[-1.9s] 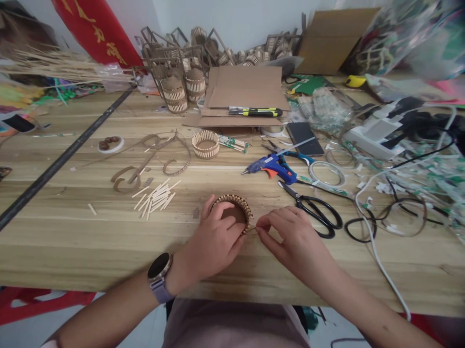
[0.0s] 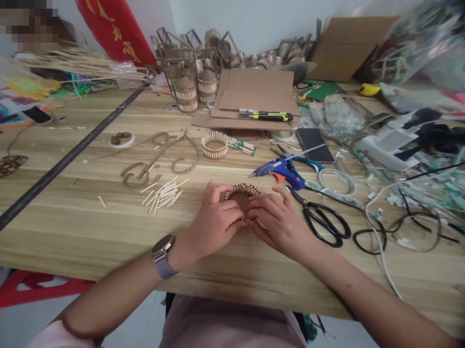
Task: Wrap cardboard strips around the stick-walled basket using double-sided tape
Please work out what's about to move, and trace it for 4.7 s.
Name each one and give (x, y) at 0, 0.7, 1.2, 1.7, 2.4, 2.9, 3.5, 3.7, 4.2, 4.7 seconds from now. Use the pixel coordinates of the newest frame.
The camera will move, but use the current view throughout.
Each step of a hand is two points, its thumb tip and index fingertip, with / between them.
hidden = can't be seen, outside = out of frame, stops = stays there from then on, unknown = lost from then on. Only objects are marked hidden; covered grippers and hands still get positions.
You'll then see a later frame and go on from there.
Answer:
stick-walled basket with cardboard base: (243, 204) (242, 205) (242, 204) (241, 205) (240, 205) (241, 205) (243, 204) (243, 204) (243, 204) (234, 190)
short brown cardboard strip: hidden hidden hidden hidden hidden hidden (251, 243) (251, 241) (252, 238) (259, 236)
left hand: (243, 219)/(241, 226) (241, 220)/(241, 227) (240, 223)/(243, 218) (240, 222)/(240, 225) (198, 212)/(200, 213) (222, 221)/(223, 229) (245, 252)/(238, 257) (244, 249)/(237, 253) (245, 243)/(244, 241) (230, 205)/(228, 208)
right hand: (251, 216)/(248, 220) (249, 219)/(246, 222) (253, 219)/(249, 221) (248, 220)/(247, 223) (251, 220)/(247, 220) (254, 225)/(249, 225) (253, 243)/(260, 251) (256, 243)/(271, 259) (252, 241)/(261, 248) (261, 236)/(265, 243)

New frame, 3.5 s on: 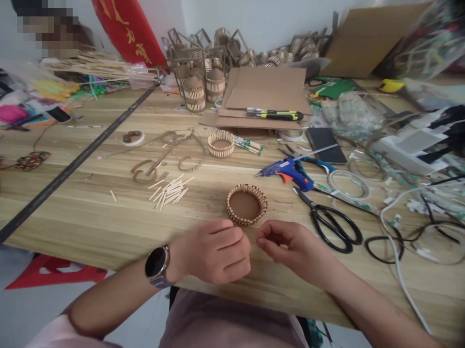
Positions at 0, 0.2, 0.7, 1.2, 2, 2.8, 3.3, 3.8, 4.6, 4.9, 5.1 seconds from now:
stick-walled basket with cardboard base: (246, 204) (246, 204) (246, 204) (238, 190) (232, 179) stops
white double-sided tape roll: (348, 185) (348, 185) (348, 185) (348, 185) (348, 185) (349, 185) (381, 162) (268, 200) (298, 183) (284, 199) (263, 206)
short brown cardboard strip: (254, 243) (254, 241) (256, 238) (262, 237) (266, 227) hidden hidden hidden hidden hidden (261, 214)
left hand: (247, 252)/(240, 256) (246, 248)/(239, 252) (248, 242)/(247, 240) (234, 204)/(232, 207) (264, 227)/(258, 234) (243, 229)/(246, 236) (250, 227)/(250, 234) (250, 213)/(255, 204) (256, 225)/(257, 225) (258, 224)/(259, 228) (261, 214)/(254, 217)
right hand: (256, 243)/(263, 252) (260, 243)/(275, 261) (255, 241)/(264, 249) (265, 237)/(268, 244) (281, 232)/(274, 232) (350, 191)/(348, 195) (361, 183)/(360, 187) (271, 220)/(270, 228) (296, 197)/(289, 198) (285, 205)/(281, 207) (270, 213)/(272, 210)

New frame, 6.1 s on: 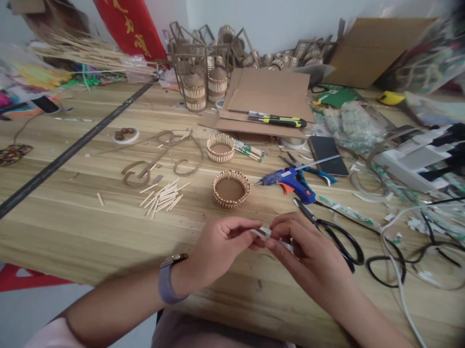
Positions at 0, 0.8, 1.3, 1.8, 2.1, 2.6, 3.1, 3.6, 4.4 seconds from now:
white double-sided tape roll: (272, 240) (275, 241) (276, 242) (276, 243) (277, 242) (279, 243) (282, 245) stops
short brown cardboard strip: (262, 232) hidden hidden hidden hidden hidden hidden (263, 238) (231, 204)
left hand: (261, 233)/(265, 227) (264, 236)/(265, 227) (260, 234)/(264, 227) (262, 236)/(265, 228) (265, 238)/(267, 230) (268, 241)/(269, 236) (269, 236)/(268, 238) (257, 243)/(262, 245) (233, 214)/(237, 220)
right hand: (268, 236)/(269, 245) (266, 234)/(279, 249) (266, 239)/(278, 251) (266, 235)/(281, 251) (267, 235)/(281, 251) (268, 235)/(282, 251) (269, 238)/(280, 252) (276, 244)/(274, 252) (279, 247)/(284, 254)

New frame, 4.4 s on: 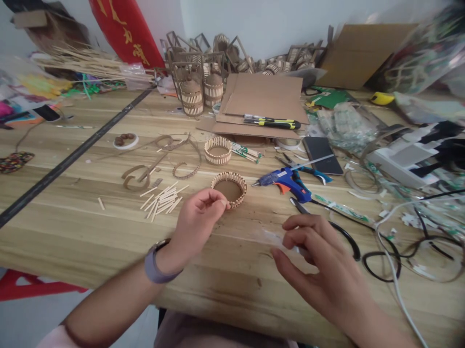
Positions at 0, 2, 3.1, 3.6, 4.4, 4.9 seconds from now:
white double-sided tape roll: (278, 241) (275, 224) stops
black scissors: (327, 229) hidden (264, 249) (263, 248) (276, 234) (312, 231)
short brown cardboard strip: (228, 204) (248, 222) (239, 215) (241, 218) (249, 229) (251, 226)
left hand: (231, 213)/(234, 218) (254, 227)/(244, 223) (248, 215)/(239, 217) (248, 216)/(238, 218) (252, 227)/(245, 226) (253, 228)/(251, 227)

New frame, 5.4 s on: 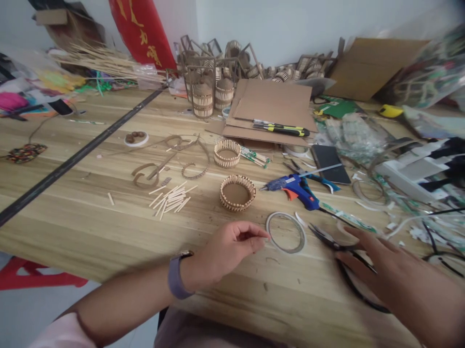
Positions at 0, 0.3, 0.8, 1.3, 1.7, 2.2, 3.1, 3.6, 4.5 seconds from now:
left hand: (269, 243)/(268, 241) (266, 239)/(256, 228) (267, 227)/(263, 241) (258, 227)/(252, 241) (259, 227)/(254, 242) (267, 241)/(263, 242) (268, 243)/(258, 249) (265, 234)/(257, 243) (274, 239)/(260, 251)
right hand: (332, 245)/(338, 235) (261, 240)/(260, 245) (274, 233)/(270, 240) (274, 237)/(269, 231) (268, 235)/(265, 229) (265, 234)/(273, 231) (263, 243)/(277, 235) (260, 240)/(271, 229) (260, 245)/(276, 235)

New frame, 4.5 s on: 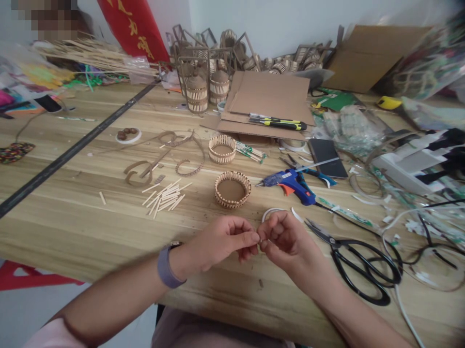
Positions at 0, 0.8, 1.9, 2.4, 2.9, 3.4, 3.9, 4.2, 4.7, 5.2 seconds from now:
left hand: (268, 236)/(254, 248) (265, 234)/(253, 245) (265, 236)/(251, 245) (266, 236)/(249, 243) (269, 242)/(249, 244) (267, 233)/(250, 243) (264, 234)/(250, 243) (267, 235)/(251, 239) (261, 241)/(259, 242) (251, 237)/(254, 243)
right hand: (254, 242)/(271, 232) (255, 241)/(271, 230) (256, 240)/(270, 232) (256, 238)/(272, 232) (258, 238)/(275, 235) (255, 240)/(271, 234) (255, 237)/(273, 231) (256, 236)/(277, 233) (260, 236)/(283, 235) (258, 239)/(279, 236)

